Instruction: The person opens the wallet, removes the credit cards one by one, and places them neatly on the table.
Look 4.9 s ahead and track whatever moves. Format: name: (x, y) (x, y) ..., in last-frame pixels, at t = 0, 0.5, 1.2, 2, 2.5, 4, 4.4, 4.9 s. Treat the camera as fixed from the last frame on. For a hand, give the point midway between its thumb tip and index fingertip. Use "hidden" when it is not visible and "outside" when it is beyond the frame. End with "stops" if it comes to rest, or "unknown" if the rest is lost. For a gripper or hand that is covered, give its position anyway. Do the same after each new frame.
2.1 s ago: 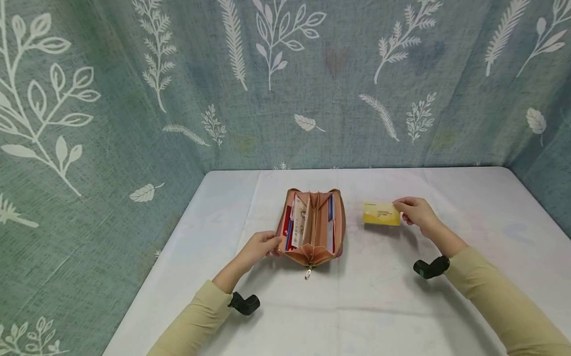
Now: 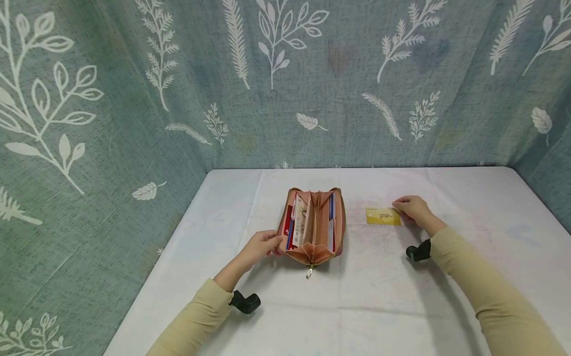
right hand: (383, 205) (368, 202) (343, 225) (327, 238) (331, 243) (333, 245) (331, 250) (333, 251)

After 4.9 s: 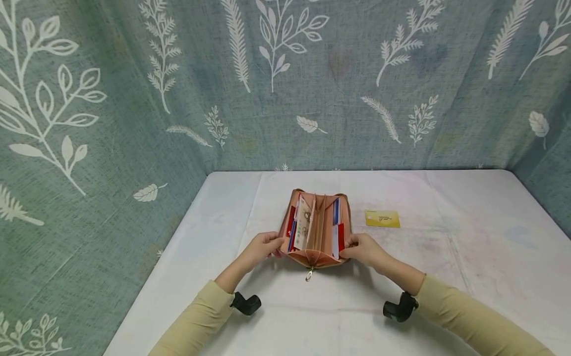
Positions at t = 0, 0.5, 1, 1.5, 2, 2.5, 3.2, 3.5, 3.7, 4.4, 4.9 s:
red card with black stripe: (342, 238) (342, 238) (344, 237) (346, 237) (348, 235) (347, 235) (353, 229) (358, 222) (367, 218) (406, 211) (422, 215)
right hand: (332, 253) (335, 247) (338, 245) (338, 249) (344, 240) (341, 240) (352, 226) (360, 218) (369, 212) (409, 203) (424, 206)

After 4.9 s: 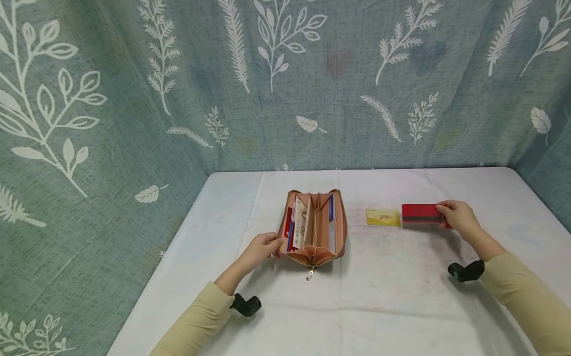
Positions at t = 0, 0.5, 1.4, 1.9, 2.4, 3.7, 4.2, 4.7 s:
right hand: (425, 205) (422, 208) (422, 213) (423, 210) (421, 203) (337, 203) (328, 212) (329, 216)

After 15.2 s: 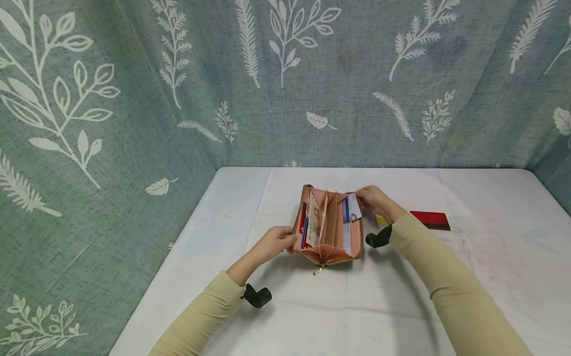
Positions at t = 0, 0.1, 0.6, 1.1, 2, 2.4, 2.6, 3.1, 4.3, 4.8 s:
silver-white card: (354, 208) (354, 208) (353, 207) (355, 207) (358, 207) (360, 206) (362, 204) (367, 203) (384, 185) (423, 189)
right hand: (344, 195) (344, 195) (344, 195) (346, 201) (353, 204) (355, 209) (361, 205) (367, 200) (390, 184) (429, 184)

